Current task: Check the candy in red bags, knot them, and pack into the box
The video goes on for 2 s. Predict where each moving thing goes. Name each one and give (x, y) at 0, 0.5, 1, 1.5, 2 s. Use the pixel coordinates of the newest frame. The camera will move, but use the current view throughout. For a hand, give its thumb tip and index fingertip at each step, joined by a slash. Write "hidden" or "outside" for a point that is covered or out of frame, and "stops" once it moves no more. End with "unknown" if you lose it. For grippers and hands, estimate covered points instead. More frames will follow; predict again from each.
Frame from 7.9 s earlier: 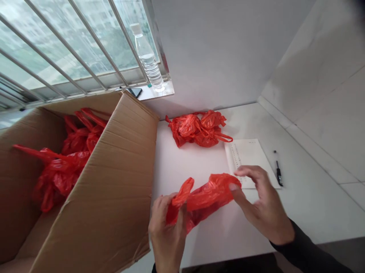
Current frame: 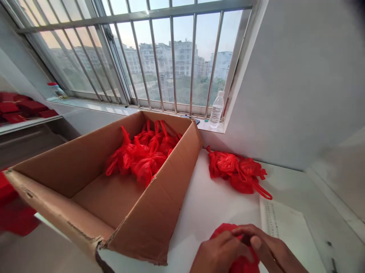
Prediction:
red plastic candy bag: (237, 249) (240, 262) (228, 264) (232, 263) (229, 263)
left hand: (254, 272)/(252, 265) (243, 267)/(245, 234) (198, 252)/(203, 237) (202, 246)/(207, 226) (224, 260)/(227, 233)

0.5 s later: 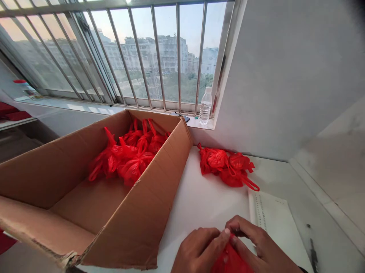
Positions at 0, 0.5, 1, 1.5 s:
red plastic candy bag: (229, 259) (218, 262) stops
left hand: (229, 267)/(231, 232) (187, 255)/(192, 239) (191, 248)/(196, 227) (214, 258)/(217, 231)
right hand: (228, 237)/(228, 246) (254, 237)/(253, 243) (252, 229)/(246, 225) (226, 252)/(218, 229)

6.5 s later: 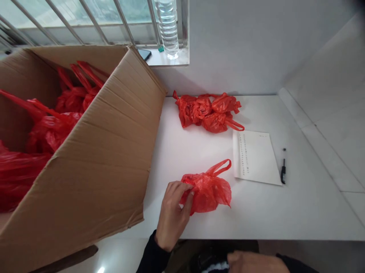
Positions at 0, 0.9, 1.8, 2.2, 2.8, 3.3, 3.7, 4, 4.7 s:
red plastic candy bag: (208, 192) (206, 194) (206, 187) (199, 192) (204, 193) (201, 194) (208, 198) (210, 203) (214, 200)
left hand: (190, 191)/(195, 190) (191, 198)/(196, 194) (174, 189)/(171, 185) (178, 196)/(178, 192) (180, 203)/(180, 193) (168, 208)/(176, 218) (182, 207)/(179, 189) (189, 201)/(184, 185) (191, 201)/(186, 186)

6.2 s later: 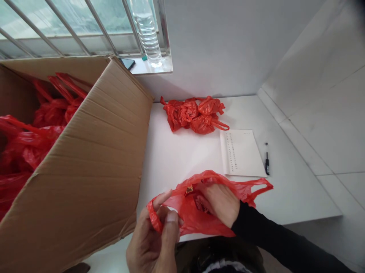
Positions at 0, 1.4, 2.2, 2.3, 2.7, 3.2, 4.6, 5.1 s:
red plastic candy bag: (200, 206) (203, 207) (203, 209) (206, 209) (206, 211) (206, 212) (192, 231) (207, 232)
left hand: (172, 208)/(167, 195) (176, 208)/(171, 195) (177, 209)/(171, 196) (175, 209)/(169, 195) (178, 210)/(172, 195) (178, 211)/(172, 197) (241, 239)/(237, 237) unknown

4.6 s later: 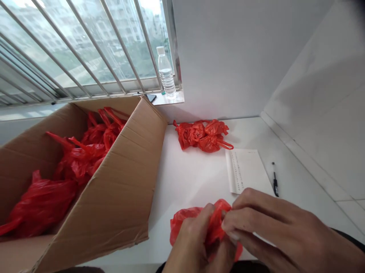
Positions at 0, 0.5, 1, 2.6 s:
red plastic candy bag: (197, 224) (207, 224) (218, 225) (200, 214)

